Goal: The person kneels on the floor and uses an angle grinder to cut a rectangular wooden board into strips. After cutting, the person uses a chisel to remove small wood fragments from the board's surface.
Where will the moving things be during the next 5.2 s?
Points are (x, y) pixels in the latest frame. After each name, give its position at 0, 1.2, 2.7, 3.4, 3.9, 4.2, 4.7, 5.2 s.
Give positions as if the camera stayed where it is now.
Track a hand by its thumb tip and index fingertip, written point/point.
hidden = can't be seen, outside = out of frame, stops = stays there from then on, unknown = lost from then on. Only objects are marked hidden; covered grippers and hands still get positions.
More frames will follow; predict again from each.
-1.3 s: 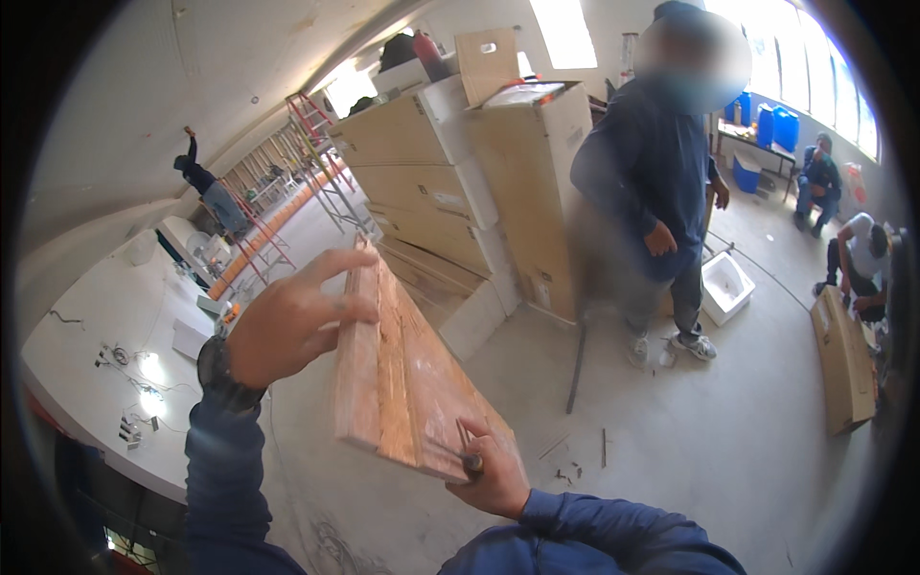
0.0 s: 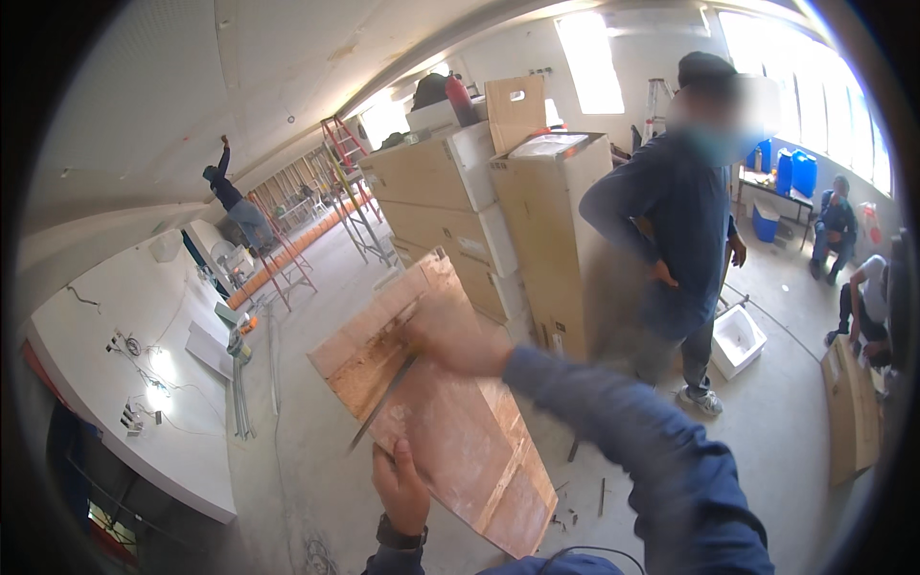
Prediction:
rectangular wooden board: (438, 417) (414, 348) (246, 484) (277, 439) (358, 336) (400, 296) hidden hidden
chisel with black and yellow handle: (385, 394) (569, 453) outside (612, 536) (560, 360) (657, 493) (720, 528) (785, 341)
left hand: (399, 444)/(399, 431) (268, 328)/(268, 313) (199, 515)/(197, 510) (227, 475)/(214, 457) (288, 364)/(295, 362) (362, 345)/(356, 346) (389, 379)/(380, 383) (473, 414)/(459, 415)
right hand: (426, 346)/(414, 333) (572, 454)/(570, 449) outside (605, 560)/(615, 553) (568, 384)/(573, 366) (652, 501)/(656, 510) (713, 535)/(711, 542) (788, 355)/(784, 358)

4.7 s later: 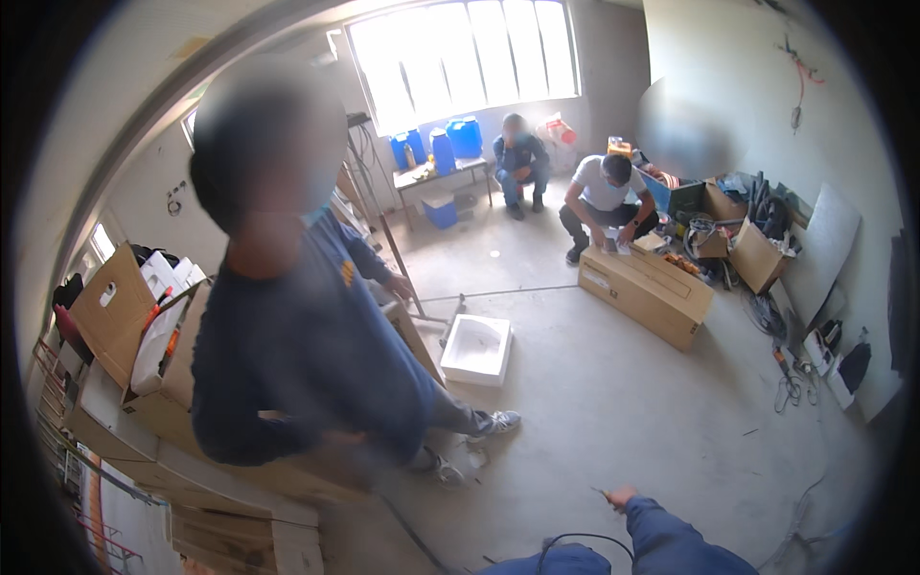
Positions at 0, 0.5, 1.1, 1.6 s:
chisel with black and yellow handle: (604, 494) (519, 349) (432, 330) (370, 316)
right hand: (605, 502)/(610, 504) (532, 356)/(530, 358) (384, 322)/(379, 309) (462, 399)/(452, 383)

